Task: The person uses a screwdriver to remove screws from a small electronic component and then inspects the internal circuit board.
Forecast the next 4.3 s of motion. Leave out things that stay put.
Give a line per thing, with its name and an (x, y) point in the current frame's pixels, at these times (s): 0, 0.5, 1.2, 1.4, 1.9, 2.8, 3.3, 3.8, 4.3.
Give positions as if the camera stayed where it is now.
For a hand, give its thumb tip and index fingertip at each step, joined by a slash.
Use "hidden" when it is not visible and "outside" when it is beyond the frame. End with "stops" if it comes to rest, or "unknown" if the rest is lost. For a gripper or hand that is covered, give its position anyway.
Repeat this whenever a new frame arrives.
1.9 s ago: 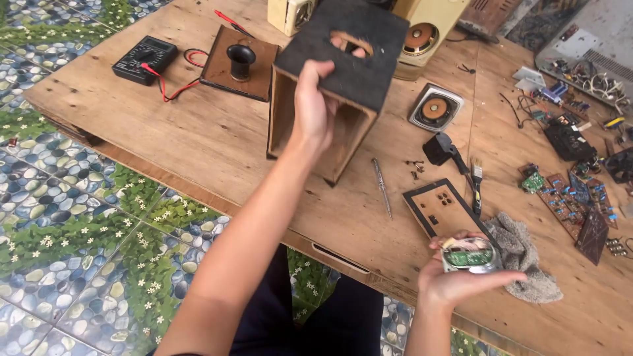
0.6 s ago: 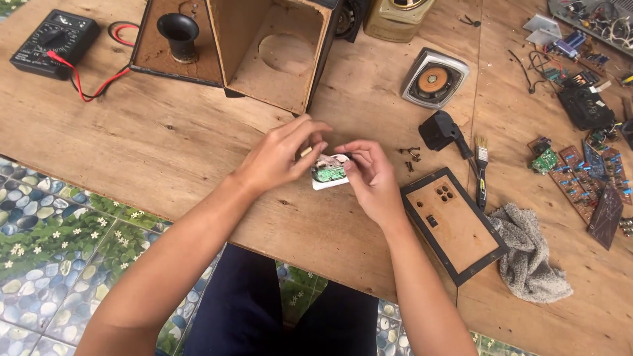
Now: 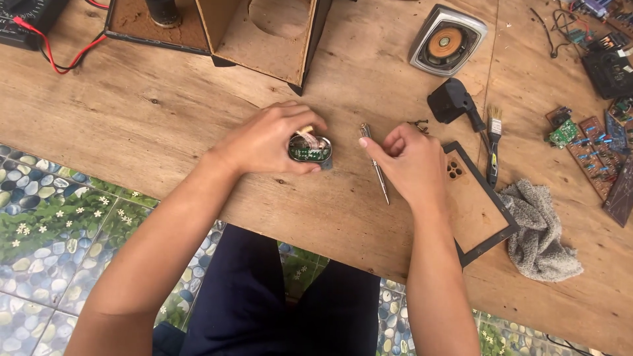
small oval module with green circuit board: (310, 150) (325, 176) (339, 164) stops
clear-handled screwdriver: (375, 163) (428, 126) (407, 130) (403, 131) (389, 134) (377, 129) (383, 126) (388, 132) (385, 136)
left hand: (317, 173)/(324, 133) (329, 209)/(340, 166) (347, 200)/(340, 146) (345, 196)/(346, 147) (344, 194)/(350, 145) (347, 196)/(348, 146) (344, 196)/(354, 144) (347, 197)/(348, 145) (346, 197)/(348, 145)
right hand: (361, 144)/(387, 152) (458, 120)/(475, 92) (417, 121)/(456, 104) (414, 125)/(450, 106) (394, 124)/(428, 105) (377, 121)/(402, 101) (394, 120)/(398, 97) (409, 115)/(409, 100) (406, 118)/(402, 99)

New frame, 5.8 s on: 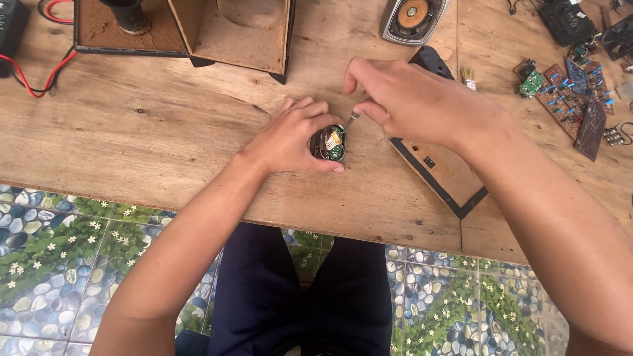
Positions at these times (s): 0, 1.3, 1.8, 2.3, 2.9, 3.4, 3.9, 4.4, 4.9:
clear-handled screwdriver: (354, 117) (369, 163) (394, 118) (375, 114) (370, 112) (361, 115) stops
right hand: (357, 111)/(358, 99) (381, 197)/(392, 201) (402, 116)/(409, 110) (381, 109)/(390, 107) (369, 104)/(384, 103) (381, 120)/(367, 96) (359, 94)/(375, 103) (351, 103)/(381, 108) (362, 109)/(359, 90)

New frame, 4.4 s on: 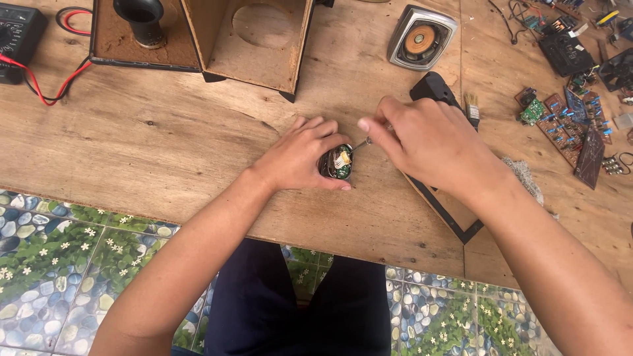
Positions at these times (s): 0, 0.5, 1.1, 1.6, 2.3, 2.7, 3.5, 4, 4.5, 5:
clear-handled screwdriver: (368, 141) (369, 138) (368, 123) (365, 144) (407, 98) (409, 119) (370, 154) (373, 152) (370, 147) (371, 155)
right hand: (361, 126)/(390, 131) (372, 132)/(369, 113) (363, 129)/(363, 122) (357, 155)/(360, 152) (387, 100)/(397, 107) (410, 111)/(412, 98) (375, 153)/(381, 133) (380, 151)/(382, 133) (375, 147)/(375, 127) (383, 150)/(382, 144)

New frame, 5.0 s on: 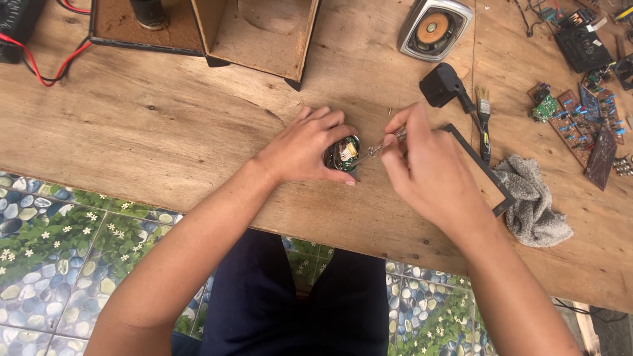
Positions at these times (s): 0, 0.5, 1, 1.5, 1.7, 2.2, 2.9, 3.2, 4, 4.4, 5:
clear-handled screwdriver: (379, 148) (367, 154) (382, 152) (375, 148) (363, 154) hidden hidden hidden hidden hidden hidden
right hand: (392, 143)/(391, 137) (372, 148)/(389, 149) (400, 129)/(397, 120) (437, 116)/(410, 126) (418, 118)/(395, 151) (395, 100)/(404, 139) (369, 130)/(377, 167) (379, 96)/(379, 141) (404, 118)/(407, 165) (429, 116)/(401, 156) (425, 97)/(409, 150)

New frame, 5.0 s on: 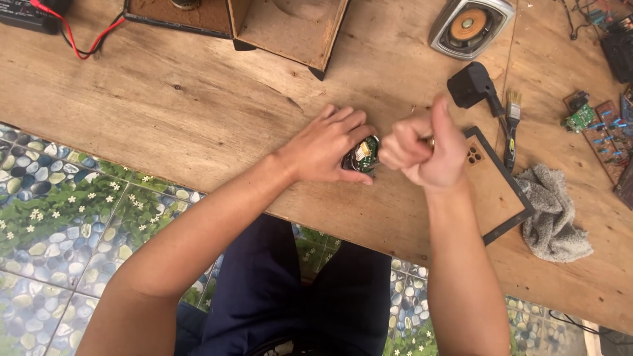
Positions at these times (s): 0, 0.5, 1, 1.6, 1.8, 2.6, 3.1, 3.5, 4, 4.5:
clear-handled screwdriver: hidden (382, 161) (387, 162) (386, 169) (387, 163) (390, 160) (464, 146) (384, 170) (441, 126) (416, 183)
right hand: (449, 98)/(426, 152) (439, 97)/(428, 146) (380, 152)/(405, 160) (442, 166)/(411, 170) (389, 163)/(400, 154) (393, 167)/(389, 143) (456, 133)/(459, 138) (368, 173)/(364, 171) (425, 127)/(427, 130) (444, 134)/(408, 146)

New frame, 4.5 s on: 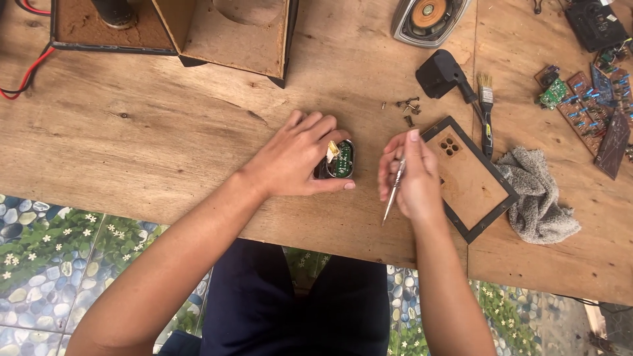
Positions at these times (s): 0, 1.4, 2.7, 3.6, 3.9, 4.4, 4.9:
clear-handled screwdriver: (396, 186) (393, 189) outside outside outside outside outside
left hand: (353, 189)/(343, 140) (334, 137)/(338, 136) outside/(366, 347) outside outside stops
right hand: (417, 131)/(383, 147) (396, 142)/(381, 154) (367, 334)/(362, 329) (367, 347)/(367, 342) (370, 348)/(368, 342) (369, 338)/(366, 342) (368, 340)/(367, 341)

